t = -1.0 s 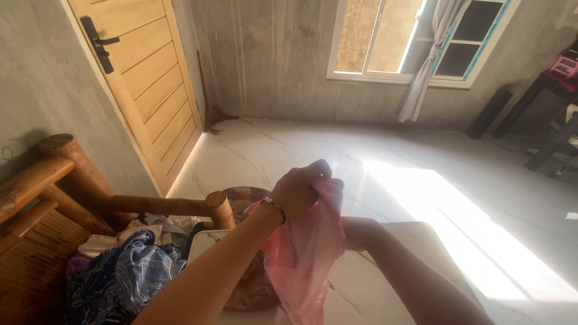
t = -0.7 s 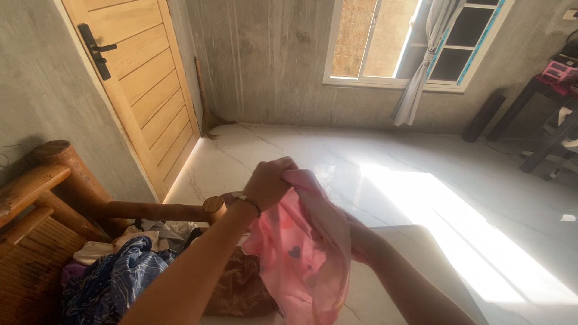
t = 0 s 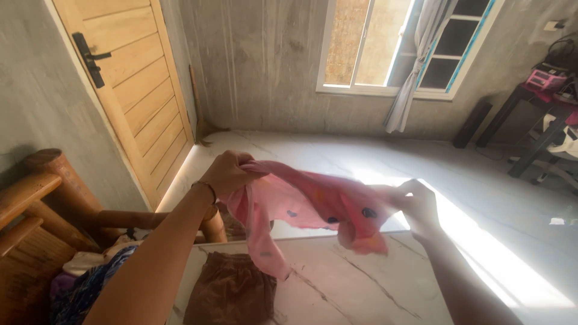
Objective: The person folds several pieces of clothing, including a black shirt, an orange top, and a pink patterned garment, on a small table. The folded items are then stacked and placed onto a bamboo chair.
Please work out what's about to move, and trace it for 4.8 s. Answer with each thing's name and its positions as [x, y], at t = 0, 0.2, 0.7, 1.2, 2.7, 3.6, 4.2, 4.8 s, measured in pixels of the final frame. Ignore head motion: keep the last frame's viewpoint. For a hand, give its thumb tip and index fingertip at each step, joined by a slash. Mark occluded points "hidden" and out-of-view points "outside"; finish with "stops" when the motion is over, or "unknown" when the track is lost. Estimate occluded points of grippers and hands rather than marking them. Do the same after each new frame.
pink heart-patterned shirt: [307, 203] [296, 220] [300, 215] [304, 228] [311, 210] [308, 227] [338, 251] [336, 235]
left hand: [264, 176]/[260, 171] [288, 178]/[287, 169] [282, 172]/[274, 167] [274, 188]/[273, 174] [280, 152]/[277, 157] [313, 185]/[317, 163] [293, 200]/[292, 193] [296, 184]/[293, 188]
right hand: [388, 199]/[396, 188] [350, 200]/[361, 182] [343, 177]/[339, 173] [351, 184]/[345, 166] [354, 149]/[358, 161] [303, 182]/[307, 147] [341, 186]/[336, 187] [339, 184]/[336, 189]

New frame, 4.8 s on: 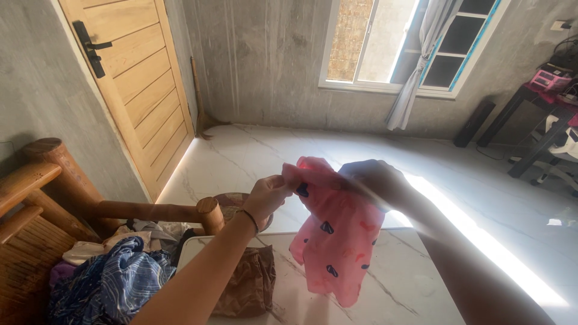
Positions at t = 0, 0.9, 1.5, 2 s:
pink heart-patterned shirt: [336, 230] [333, 228] [316, 241] [319, 236]
left hand: [297, 178]/[294, 182] [286, 178]/[278, 175] [326, 196]/[321, 183] [286, 185]/[291, 194]
right hand: [341, 179]/[337, 185] [360, 176]/[352, 186] [340, 191]/[342, 187] [343, 195]/[356, 187]

